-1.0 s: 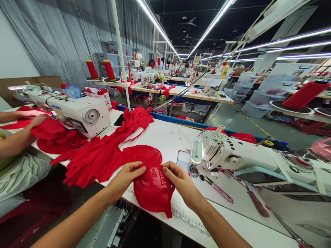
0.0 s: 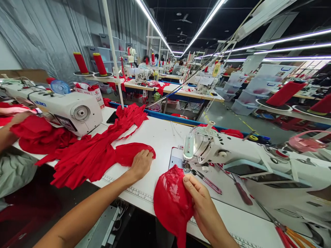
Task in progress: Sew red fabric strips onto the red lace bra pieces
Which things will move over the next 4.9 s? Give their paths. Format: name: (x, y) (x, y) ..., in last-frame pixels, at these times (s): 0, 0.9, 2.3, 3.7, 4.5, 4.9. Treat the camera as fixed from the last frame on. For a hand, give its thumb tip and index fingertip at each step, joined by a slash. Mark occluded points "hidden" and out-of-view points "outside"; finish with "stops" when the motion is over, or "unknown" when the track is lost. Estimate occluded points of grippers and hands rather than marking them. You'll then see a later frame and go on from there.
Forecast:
red lace bra cup piece: (173, 200) (169, 189) (149, 172) (144, 215) (153, 212) (152, 209)
red lace bra cup piece: (132, 154) (138, 157) (122, 171) (139, 172) (140, 166) (162, 170)
left hand: (155, 160)/(154, 160) (149, 145)/(144, 147) (132, 151)/(128, 152) (129, 146)/(135, 153) (153, 152)/(152, 158) (170, 154)/(156, 163)
right hand: (184, 176)/(183, 187) (173, 167)/(171, 173) (171, 162)/(168, 172) (158, 200)/(146, 200) (171, 194)/(163, 193) (157, 186)/(150, 186)

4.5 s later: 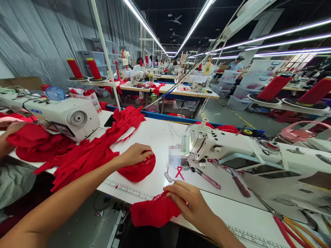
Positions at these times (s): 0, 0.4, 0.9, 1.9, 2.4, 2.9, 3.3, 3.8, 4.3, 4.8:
red lace bra cup piece: (154, 211) (152, 207) (151, 190) (161, 187) (162, 190) (156, 196) (160, 190) (150, 198) (152, 199) (156, 202)
red lace bra cup piece: (139, 167) (156, 167) (161, 174) (161, 183) (164, 187) (157, 195) (162, 186) (150, 197) (152, 198) (156, 201)
left hand: (151, 153)/(150, 158) (168, 153)/(154, 162) (162, 173)/(157, 179) (156, 182)/(167, 165) (167, 180)/(170, 179) (174, 179)/(172, 182) (173, 170)/(170, 174) (157, 176)/(154, 184) (158, 181)/(158, 184) (161, 188)/(160, 189)
right hand: (170, 192)/(163, 192) (155, 185)/(149, 185) (159, 173)/(160, 159) (172, 186)/(166, 180) (181, 178)/(181, 167) (172, 195)/(161, 188) (178, 194)/(168, 187) (160, 185)/(154, 186) (160, 183)/(160, 186) (160, 184)/(163, 186)

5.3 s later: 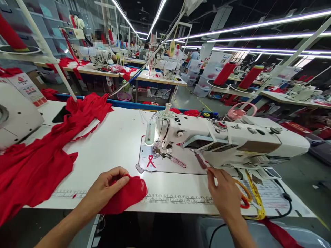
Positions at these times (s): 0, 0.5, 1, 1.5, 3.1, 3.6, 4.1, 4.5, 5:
red lace bra cup piece: (126, 194) (125, 197) (124, 199) (122, 202) (97, 124) (113, 121) (110, 217) (130, 221) (141, 237)
red lace bra cup piece: (127, 192) (127, 195) (126, 198) (122, 201) (97, 124) (113, 121) (110, 217) (130, 221) (141, 237)
scissors with red and orange handles: (243, 195) (218, 199) (196, 202) (141, 196) hidden (217, 182) stops
left hand: (130, 175)/(126, 184) (137, 175)/(134, 183) (137, 180)/(133, 187) (133, 182)/(130, 189) (98, 96)/(96, 99) (126, 130)/(127, 133) (125, 184)/(123, 192) (123, 205)/(121, 209) (145, 216)/(143, 220)

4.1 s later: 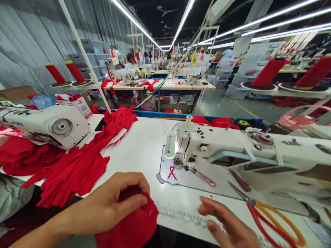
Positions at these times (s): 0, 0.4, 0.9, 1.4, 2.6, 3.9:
red lace bra cup piece: (132, 222) (150, 233) outside (160, 245) (154, 239) (144, 231)
red lace bra cup piece: (132, 222) (150, 233) outside (161, 245) (154, 239) (144, 231)
left hand: (146, 194)/(144, 201) (144, 214)/(142, 217) (164, 233)/(162, 237) (163, 231)/(162, 234) (151, 222)/(151, 227) (132, 215)/(133, 219)
right hand: (210, 222)/(205, 199) (162, 225)/(159, 207) (169, 235)/(165, 233) (171, 243)/(161, 240) (170, 234)/(165, 236) (156, 230)/(155, 232)

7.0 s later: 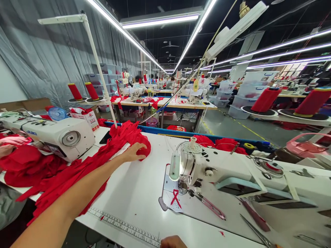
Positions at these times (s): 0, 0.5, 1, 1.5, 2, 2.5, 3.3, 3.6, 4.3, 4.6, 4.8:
red lace bra cup piece: (142, 145) (141, 141) (135, 135) (141, 223) (147, 224) (147, 216) (147, 220) (147, 220) (148, 218) (149, 217) (149, 214)
left hand: (144, 155)/(146, 149) (141, 134)/(142, 133) (135, 122)/(136, 121) (160, 209)/(153, 217) (168, 189)/(168, 193) (170, 194)/(173, 200) (168, 194)/(174, 199) (169, 193)/(177, 198) (167, 192)/(176, 201) (167, 191)/(176, 198) (170, 190)/(173, 194)

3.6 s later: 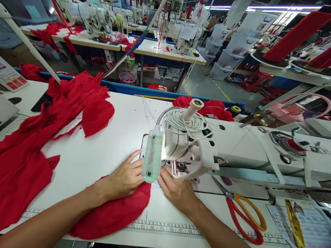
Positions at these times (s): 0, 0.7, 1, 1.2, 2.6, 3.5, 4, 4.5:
red lace bra cup piece: (114, 211) (113, 212) (114, 212) (114, 210) (122, 202) stops
left hand: (142, 173)/(151, 175) (140, 173)/(151, 180) (140, 173)/(151, 179) (142, 173)/(147, 177) (145, 167)/(141, 170) (143, 169)/(137, 169) unknown
right hand: (163, 174)/(159, 175) (163, 173)/(159, 168) (158, 175)/(156, 168) (155, 177)/(155, 168) (158, 177)/(154, 174) stops

